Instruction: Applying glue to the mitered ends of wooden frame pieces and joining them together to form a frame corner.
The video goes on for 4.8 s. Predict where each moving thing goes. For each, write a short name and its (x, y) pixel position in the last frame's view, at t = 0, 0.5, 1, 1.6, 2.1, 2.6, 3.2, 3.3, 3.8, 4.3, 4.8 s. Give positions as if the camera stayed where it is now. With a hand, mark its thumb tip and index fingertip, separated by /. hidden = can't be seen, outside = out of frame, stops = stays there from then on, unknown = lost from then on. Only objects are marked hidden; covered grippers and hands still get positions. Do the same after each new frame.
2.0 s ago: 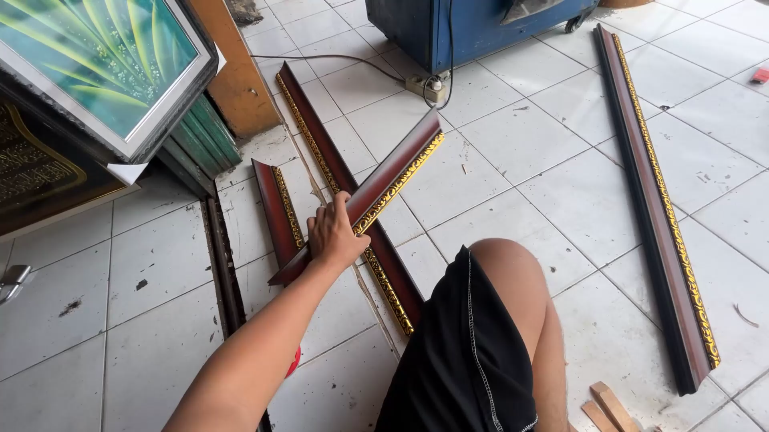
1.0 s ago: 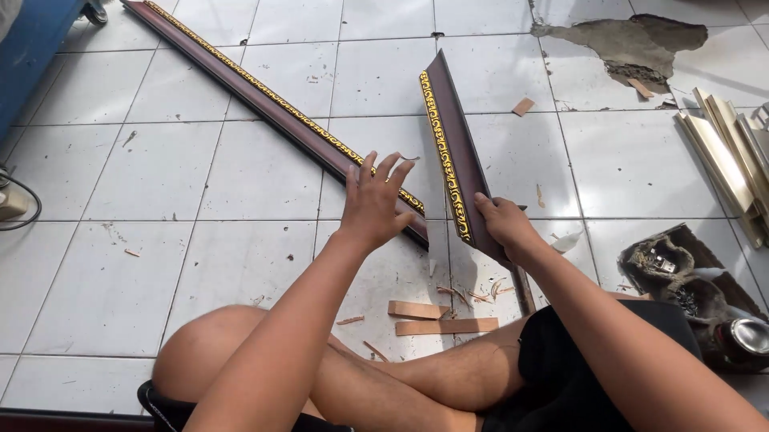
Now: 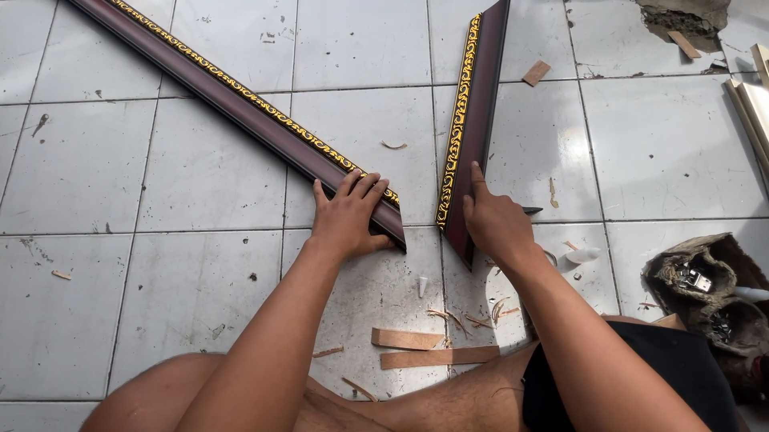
short maroon frame molding with gold trim: (473, 130) (511, 129) (505, 140) (501, 141) (502, 140) (501, 136) (499, 142) (500, 142) (499, 143) stops
long maroon frame molding with gold trim: (228, 102) (230, 111) (241, 116) (241, 119) (248, 127) (247, 128) (239, 128) (238, 126) (229, 122) (225, 123) (222, 125)
left hand: (385, 241)/(385, 184) (394, 255)/(394, 198) (409, 259)/(401, 198) (430, 278)/(407, 208) (431, 275)/(406, 208) (433, 275)/(404, 209) (432, 274)/(403, 211) stops
right hand: (471, 197)/(476, 169) (471, 199)/(479, 172) (453, 211)/(460, 183) (455, 211)/(456, 185) (453, 210)/(452, 190) (451, 213)/(452, 214) (439, 219)/(448, 221) (439, 220)/(448, 222) (443, 214)/(448, 220) (436, 224)/(439, 226) (640, 183)/(632, 178)

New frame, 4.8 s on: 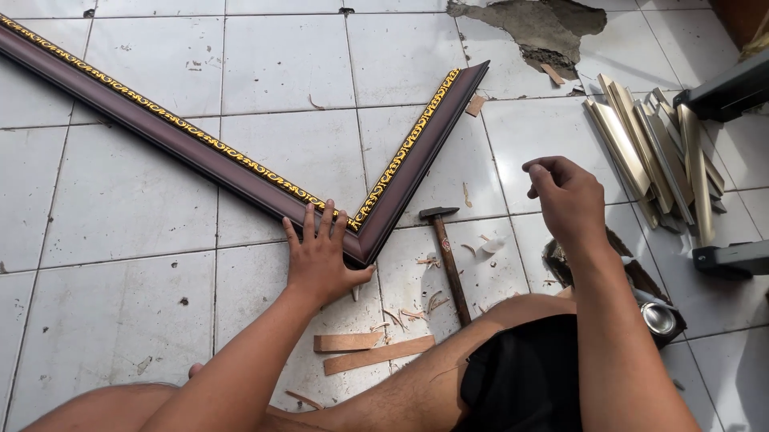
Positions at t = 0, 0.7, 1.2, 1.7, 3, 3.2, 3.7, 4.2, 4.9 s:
small white glue bottle: (491, 246) (497, 246) (417, 179) (381, 201) (377, 209) stops
right hand: (531, 176)/(526, 174) (493, 250)/(489, 235) (415, 191)/(405, 169) (383, 210)/(376, 198) (383, 220)/(371, 209) (382, 222)/(371, 212) stops

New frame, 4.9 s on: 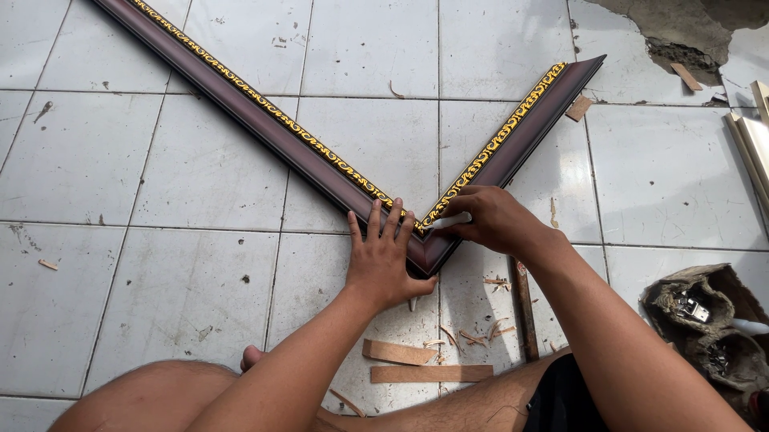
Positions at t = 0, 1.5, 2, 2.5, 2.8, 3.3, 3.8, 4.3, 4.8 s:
small white glue bottle: (453, 221) (570, 209) (586, 210) stops
right hand: (448, 231)/(443, 219) (561, 214)/(583, 209) (573, 218)/(604, 207) (578, 226)/(610, 209) (561, 266)/(567, 254) (533, 243)/(539, 232) (433, 222)/(432, 211) (442, 225)/(441, 215) (458, 311)/(461, 304)

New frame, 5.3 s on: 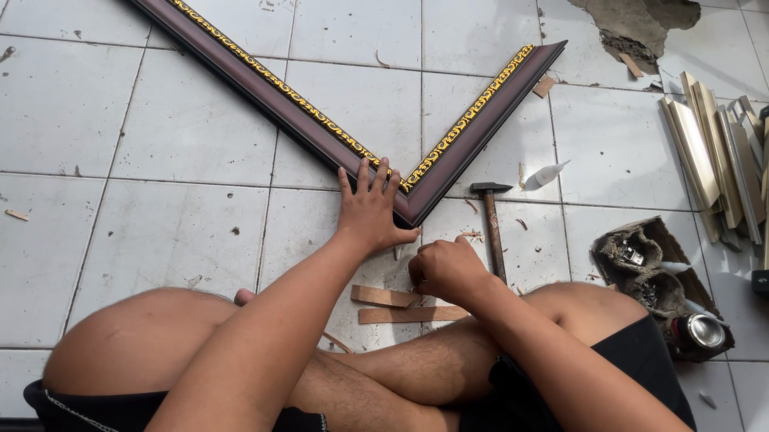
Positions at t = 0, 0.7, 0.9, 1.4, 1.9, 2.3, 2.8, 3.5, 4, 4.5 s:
thin wood sliver: hidden (433, 234) (443, 224) (433, 180) (410, 184) stops
right hand: (425, 286)/(422, 281) (433, 244)/(435, 237) (444, 225)/(446, 224) (439, 184)/(441, 179) (419, 179)/(418, 171) (418, 183)/(420, 175) (418, 181)/(420, 173) (419, 181)/(421, 168) stops

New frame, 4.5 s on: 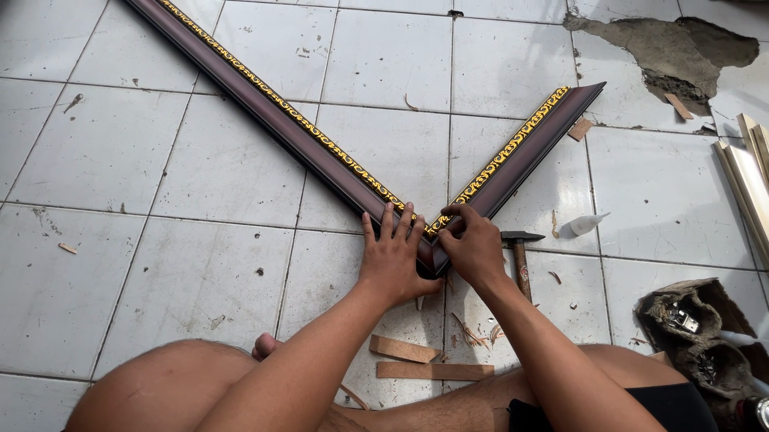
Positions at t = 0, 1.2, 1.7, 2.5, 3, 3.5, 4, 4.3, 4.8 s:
thin wood sliver: (435, 236) (435, 235) (434, 235) (434, 235) (439, 226) (435, 234) (435, 234) (473, 254) hidden
left hand: (439, 281)/(420, 220) (439, 280)/(418, 219) (438, 279)/(418, 219) (438, 280)/(418, 220) (438, 282)/(419, 220) (439, 281)/(419, 221) (438, 281)/(419, 220) (438, 281)/(419, 220) (421, 266)/(414, 216)
right hand: (445, 233)/(446, 214) (444, 233)/(446, 216) (444, 233)/(447, 216) (443, 234)/(447, 216) (448, 226)/(450, 216) (443, 234)/(444, 224) (444, 231)/(446, 221) (476, 253)/(480, 251) (471, 242)/(467, 265)

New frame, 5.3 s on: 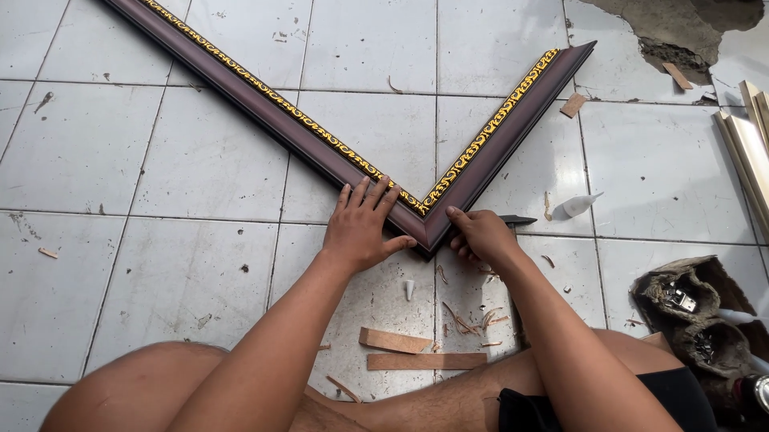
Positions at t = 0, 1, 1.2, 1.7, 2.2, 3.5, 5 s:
long maroon frame molding with gold trim: (257, 106) (246, 111) (236, 124) stops
small white glue bottle: (578, 205) (578, 205) (578, 205) (578, 205) (531, 226) (430, 284) (427, 284)
left hand: (415, 241)/(398, 189) (415, 245)/(400, 201) (415, 247)/(400, 205) (408, 260)/(418, 229) (414, 243)/(448, 245) (409, 252)/(435, 252) (408, 254)/(431, 255)
right hand: (454, 211)/(455, 230) (458, 229)/(445, 254) (561, 199)/(535, 213) (568, 211)/(597, 197) (522, 230)/(523, 218) (426, 300)/(447, 295) (424, 303)/(441, 297)

